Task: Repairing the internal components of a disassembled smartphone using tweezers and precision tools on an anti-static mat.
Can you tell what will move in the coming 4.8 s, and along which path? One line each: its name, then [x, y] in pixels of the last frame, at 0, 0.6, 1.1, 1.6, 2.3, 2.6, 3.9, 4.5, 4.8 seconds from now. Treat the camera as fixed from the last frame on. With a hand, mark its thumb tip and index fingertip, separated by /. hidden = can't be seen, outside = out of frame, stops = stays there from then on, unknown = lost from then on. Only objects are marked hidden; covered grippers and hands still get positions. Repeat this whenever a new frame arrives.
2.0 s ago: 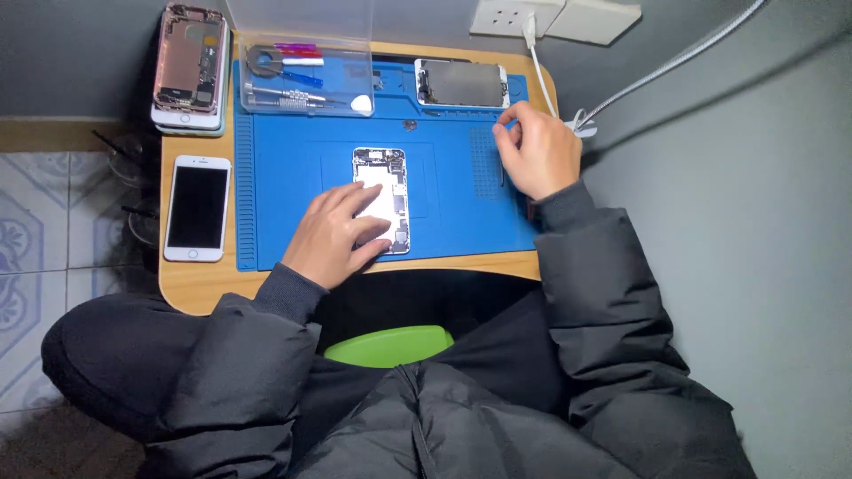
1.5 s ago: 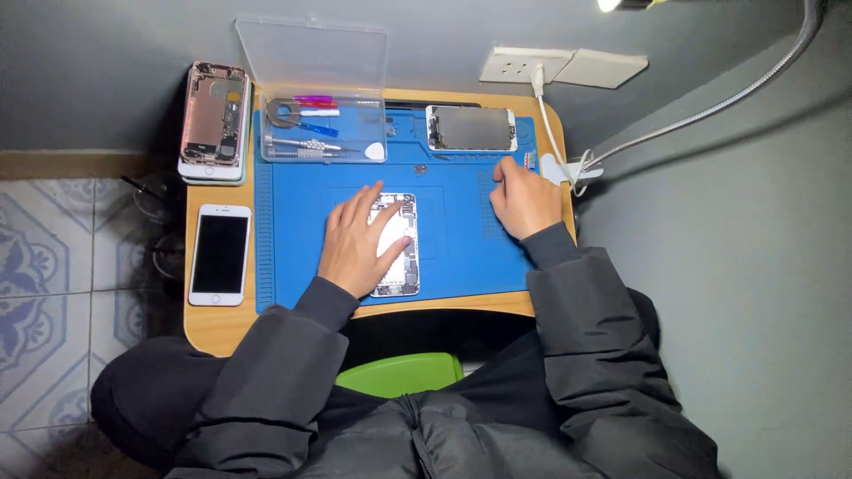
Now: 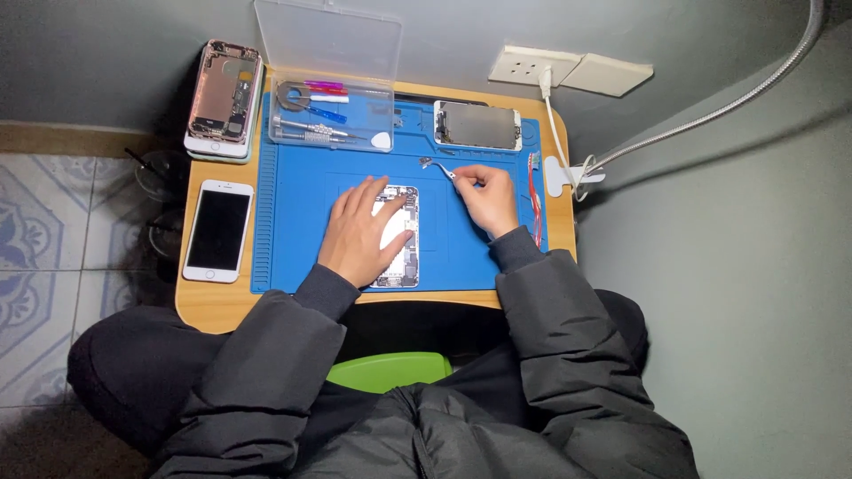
curved metal tweezers: [453, 176] [435, 204] [433, 206] [428, 204] [437, 195] [434, 208] [512, 191] stops
small dark camera module: [425, 164] [411, 201] [407, 203] [407, 199] [410, 192] [404, 199] [407, 217] [406, 214] [412, 210]
left hand: [411, 231]/[403, 201] [391, 200]/[394, 194] [397, 208]/[398, 204] [397, 207]/[396, 204] [351, 193]/[346, 180] [396, 210]/[394, 192] [404, 220]/[414, 208] [402, 220]/[409, 195] [407, 219]/[415, 201]
right hand: [462, 176]/[457, 170] [438, 200]/[430, 193] [434, 203]/[426, 198] [431, 201]/[422, 197] [443, 193]/[435, 189] [430, 204]/[424, 202] [451, 189]/[442, 184] [406, 216]/[406, 203] [412, 211]/[414, 199]

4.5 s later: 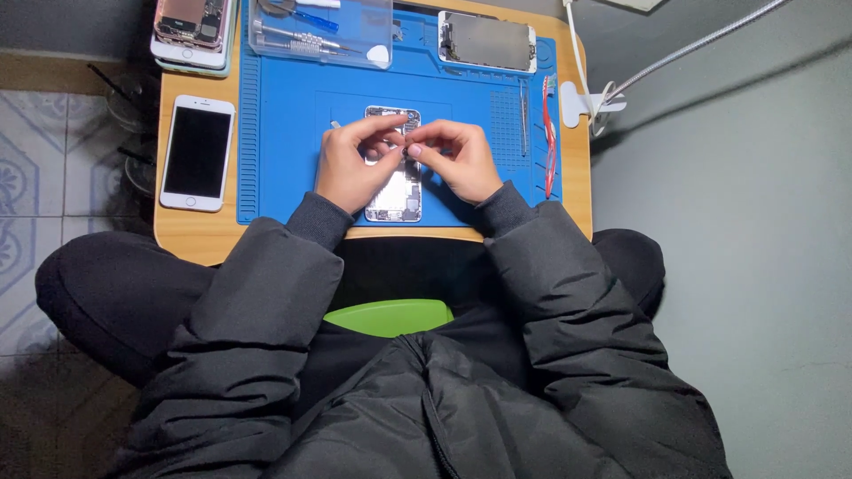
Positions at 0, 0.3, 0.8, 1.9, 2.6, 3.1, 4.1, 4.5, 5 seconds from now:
small dark camera module: [405, 144] [412, 139] [414, 123] [407, 119] [410, 122] stops
left hand: [400, 151]/[408, 120] [406, 147]/[415, 125] [407, 127]/[415, 110] [393, 139]/[400, 123] [393, 139]/[402, 124] [393, 139]/[401, 125] [394, 140]/[401, 126] [394, 142]/[408, 129] [391, 147]/[408, 132]
right hand: [405, 146]/[404, 132] [411, 141]/[413, 128] [416, 123]/[418, 111] [415, 116]/[411, 107] [415, 111]/[411, 105] [417, 111]/[412, 105] [415, 116]/[411, 115] stops

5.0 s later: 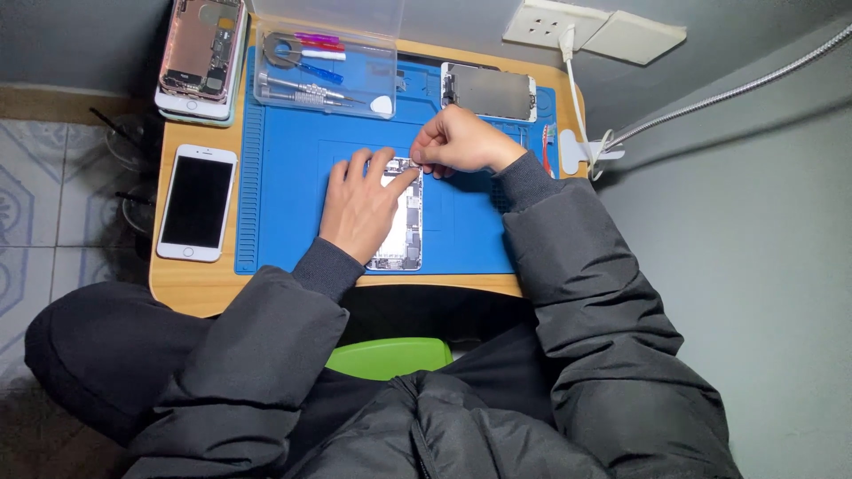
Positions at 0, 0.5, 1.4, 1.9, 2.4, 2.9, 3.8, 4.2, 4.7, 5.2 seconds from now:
curved metal tweezers: hidden hidden hidden [403, 173] [462, 148] [521, 147] [519, 168] stops
small silver metal bracket: hidden hidden hidden [339, 172] [355, 173] [372, 173] [401, 178] [408, 174] [410, 162] [411, 163]
left hand: [391, 191]/[409, 177] [391, 188]/[408, 173] [383, 186]/[390, 156] [332, 173]/[329, 162] [336, 174]/[329, 174] [364, 176]/[357, 181] [402, 181]/[395, 164] [401, 176]/[398, 156] [401, 186]/[400, 168] [401, 186]/[405, 167]
right hand: [417, 158]/[414, 160] [505, 133]/[510, 135] [501, 145]/[509, 144] [400, 176]/[398, 169] [464, 152]/[468, 151] [523, 157]/[529, 150] [405, 189]/[402, 175] [417, 168]/[414, 166] [422, 164]/[416, 159] [419, 163]/[415, 157]

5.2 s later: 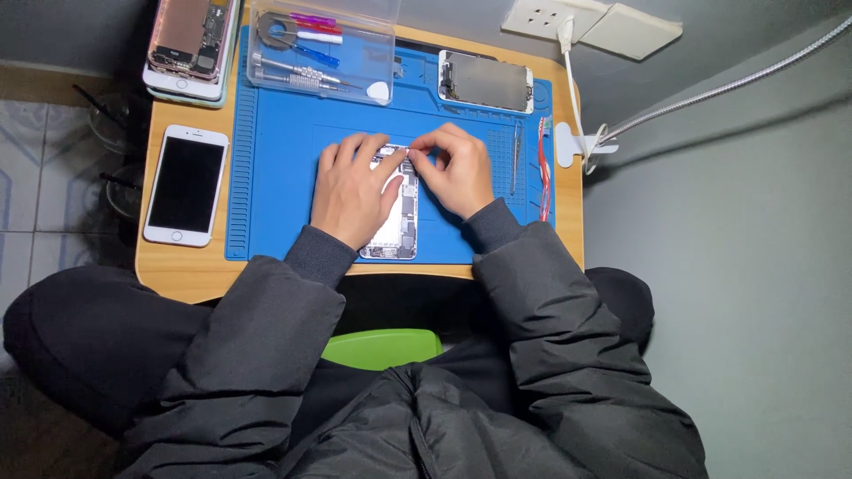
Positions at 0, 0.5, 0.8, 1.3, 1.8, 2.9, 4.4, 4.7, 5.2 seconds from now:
curved metal tweezers: [515, 161] [515, 161] [515, 161] [515, 161] [515, 161] [497, 147] [469, 125] [470, 126] [455, 181]
right hand: [416, 153]/[412, 147] [411, 149]/[412, 152] [409, 154]/[409, 155] [411, 158]/[412, 157] [417, 158]/[414, 158] [503, 138]/[487, 130] [461, 116]/[458, 120] [459, 117]/[456, 123] [435, 172]/[433, 172]

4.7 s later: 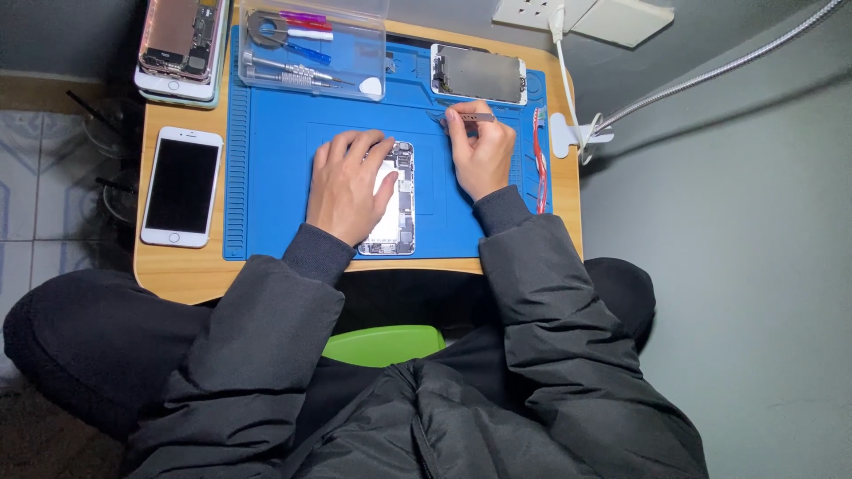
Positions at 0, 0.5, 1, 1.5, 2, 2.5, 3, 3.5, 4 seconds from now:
curved metal tweezers: [463, 117] [449, 172] [480, 175] [469, 186] [462, 184] stops
left hand: [393, 173]/[391, 146] [400, 157]/[402, 161] [390, 154]/[396, 162] [403, 165]/[403, 168] [404, 166]/[405, 169] stops
right hand: [452, 109]/[449, 115] [429, 164]/[427, 164] [462, 167]/[459, 168] [443, 179]/[449, 177] [436, 176]/[434, 175] [434, 177]/[430, 177] stops

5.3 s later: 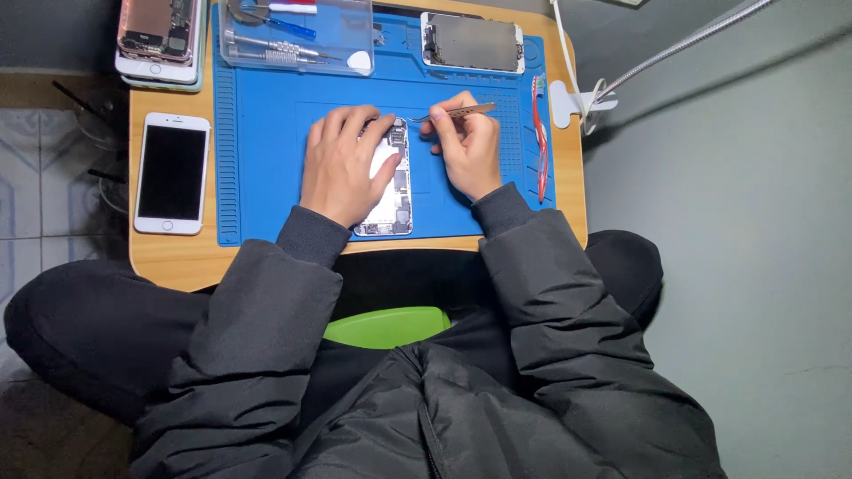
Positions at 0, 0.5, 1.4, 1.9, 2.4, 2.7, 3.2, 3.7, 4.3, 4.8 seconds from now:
curved metal tweezers: [454, 113] [445, 119] [448, 117] [441, 125] [441, 124] [441, 124] [439, 127] [440, 126] [440, 125] [459, 117]
right hand: [433, 108]/[430, 120] [429, 114]/[425, 123] [433, 112]/[426, 121] [425, 119]/[422, 126] [424, 120]/[421, 122] [423, 119]/[421, 123] [422, 121]/[419, 126] [422, 120]/[419, 124] [424, 120]/[420, 125] [442, 110]/[440, 112]

